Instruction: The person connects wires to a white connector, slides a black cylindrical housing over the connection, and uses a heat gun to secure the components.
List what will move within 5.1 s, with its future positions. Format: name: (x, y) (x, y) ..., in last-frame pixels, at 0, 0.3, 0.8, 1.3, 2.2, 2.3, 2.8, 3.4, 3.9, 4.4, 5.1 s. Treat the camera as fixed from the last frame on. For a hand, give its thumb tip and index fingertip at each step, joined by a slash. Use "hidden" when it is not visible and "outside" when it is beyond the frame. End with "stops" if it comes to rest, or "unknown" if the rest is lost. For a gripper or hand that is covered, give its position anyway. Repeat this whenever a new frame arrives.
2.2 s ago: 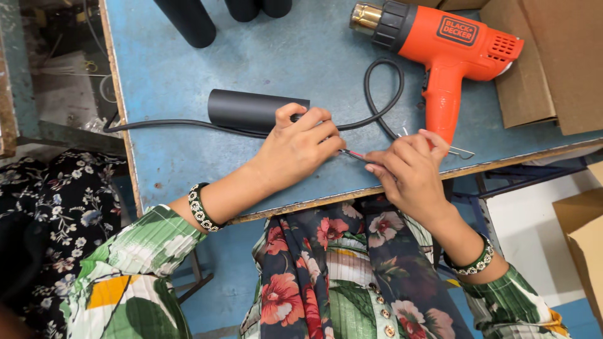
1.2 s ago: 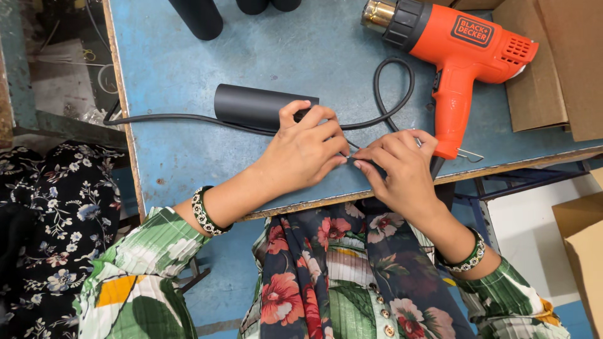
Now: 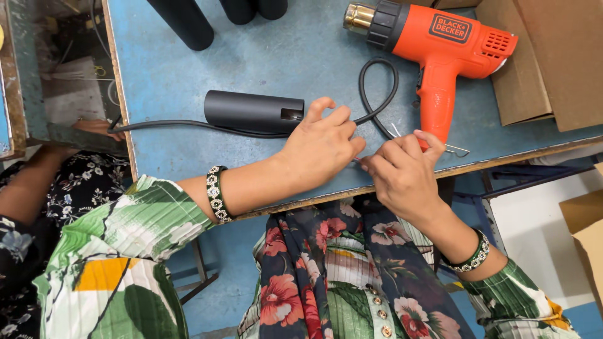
left hand: (349, 152)/(348, 149) (339, 157)/(335, 159) (344, 161)/(343, 148) (352, 162)/(343, 158) (342, 156)/(337, 156) (339, 157)/(333, 159) (340, 157)/(335, 158) (317, 158)/(318, 145) (326, 153)/(321, 145) (362, 160)/(354, 156) (347, 164)/(343, 164)

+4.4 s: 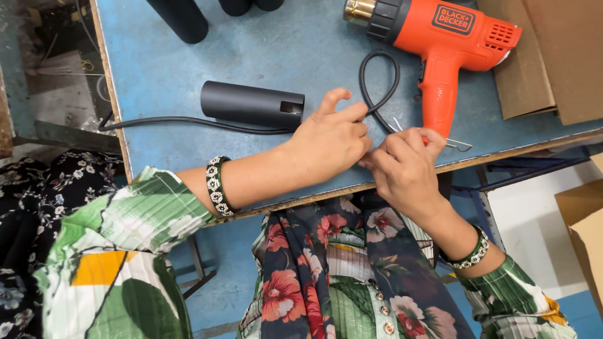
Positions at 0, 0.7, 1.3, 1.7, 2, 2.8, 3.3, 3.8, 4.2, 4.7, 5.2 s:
left hand: (362, 156)/(355, 151) (348, 160)/(343, 160) (339, 160)/(338, 157) (325, 164)/(334, 145) (327, 165)/(330, 146) (346, 157)/(341, 157) (341, 154)/(340, 152) (325, 160)/(330, 141) (353, 158)/(347, 157) (347, 157)/(340, 157) (342, 151)/(338, 152)

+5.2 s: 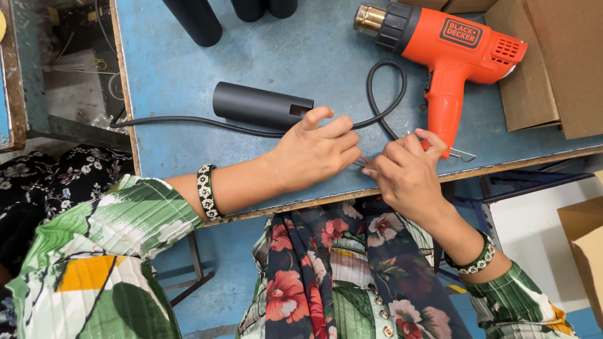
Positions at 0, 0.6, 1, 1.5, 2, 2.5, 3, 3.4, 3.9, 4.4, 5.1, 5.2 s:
black cylindrical housing with wires: (263, 105) (263, 105) (263, 105) (263, 105) (258, 108) (271, 102) (243, 80) (222, 76) stops
orange Black+Decker heat gun: (450, 46) (450, 46) (450, 46) (450, 46) (450, 46) (466, 38) (488, 66) (419, 111) (414, 109) (412, 105) (403, 92) (405, 92)
white wired connector: hidden hidden hidden hidden (392, 159) (392, 159) (358, 157) (320, 172) (310, 166) stops
left hand: (345, 154)/(341, 156) (323, 148)/(326, 135) (343, 156)/(342, 155) (339, 152)/(334, 155) (328, 139)/(330, 126) (311, 133)/(314, 96) (278, 103)/(275, 58) (269, 93)/(274, 60) (275, 93)/(272, 57) (276, 91)/(266, 54) stops
right hand: (367, 169)/(373, 168) (370, 166)/(373, 167) (367, 165)/(370, 165) (367, 166)/(373, 165) (446, 112)/(464, 101) (445, 94)/(439, 79) (462, 127)/(454, 93) (433, 159)/(419, 138) (434, 161)/(416, 133) (435, 157)/(417, 130) (430, 143)/(413, 116) (431, 143)/(414, 116)

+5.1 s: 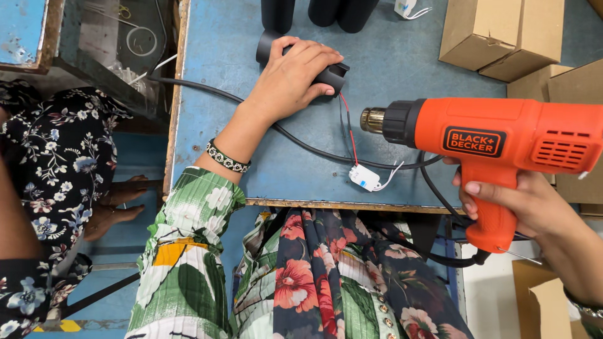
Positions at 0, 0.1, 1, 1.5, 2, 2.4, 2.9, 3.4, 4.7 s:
orange Black+Decker heat gun: (479, 137) (480, 138) (474, 132) (477, 156) (477, 152) (471, 152) (473, 132) (468, 145) (474, 144)
right hand: (469, 187)/(454, 158) (469, 187)/(456, 158) (465, 183)/(450, 154) (468, 204)/(452, 176) (467, 199)/(451, 171) (463, 198)/(449, 171) (459, 181)/(449, 153) (456, 193)/(445, 165) (464, 196)/(455, 168)

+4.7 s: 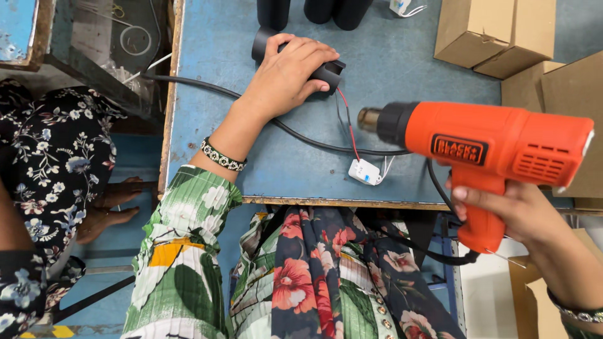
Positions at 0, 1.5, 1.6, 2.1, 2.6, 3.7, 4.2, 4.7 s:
orange Black+Decker heat gun: (469, 143) (464, 137) (474, 126) (470, 164) (472, 140) (471, 156) (498, 141) (503, 148)
right hand: (459, 194)/(450, 167) (452, 185)/(447, 165) (460, 182)/(452, 158) (465, 212)/(454, 190) (459, 195)/(453, 170) (457, 211)/(454, 175) (478, 182)/(461, 164) (483, 191)/(463, 164)

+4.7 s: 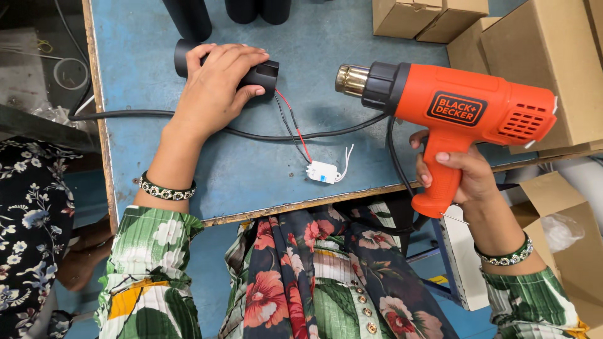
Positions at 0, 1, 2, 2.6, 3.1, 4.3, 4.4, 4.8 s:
black cylindrical housing with wires: (227, 70) (229, 69) outside outside hidden hidden hidden hidden
orange Black+Decker heat gun: (452, 109) (487, 115) (435, 78) (421, 118) (463, 134) (470, 105) stops
white wired connector: (322, 172) (323, 173) hidden outside outside stops
black cylindrical housing with wires: (188, 16) (188, 16) (188, 16) (188, 16) (188, 16) (188, 16) (188, 16) outside
left hand: (263, 92)/(264, 58) (258, 109)/(261, 41) outside outside outside (244, 177)/(244, 126) (200, 81)/outside outside
right hand: (443, 156)/(421, 134) (463, 162)/(450, 124) (463, 91)/(441, 89) (470, 121)/(444, 109) (477, 151)/(456, 142) (438, 135)/(447, 124) (439, 169)/(451, 154) (361, 203)/(367, 186)

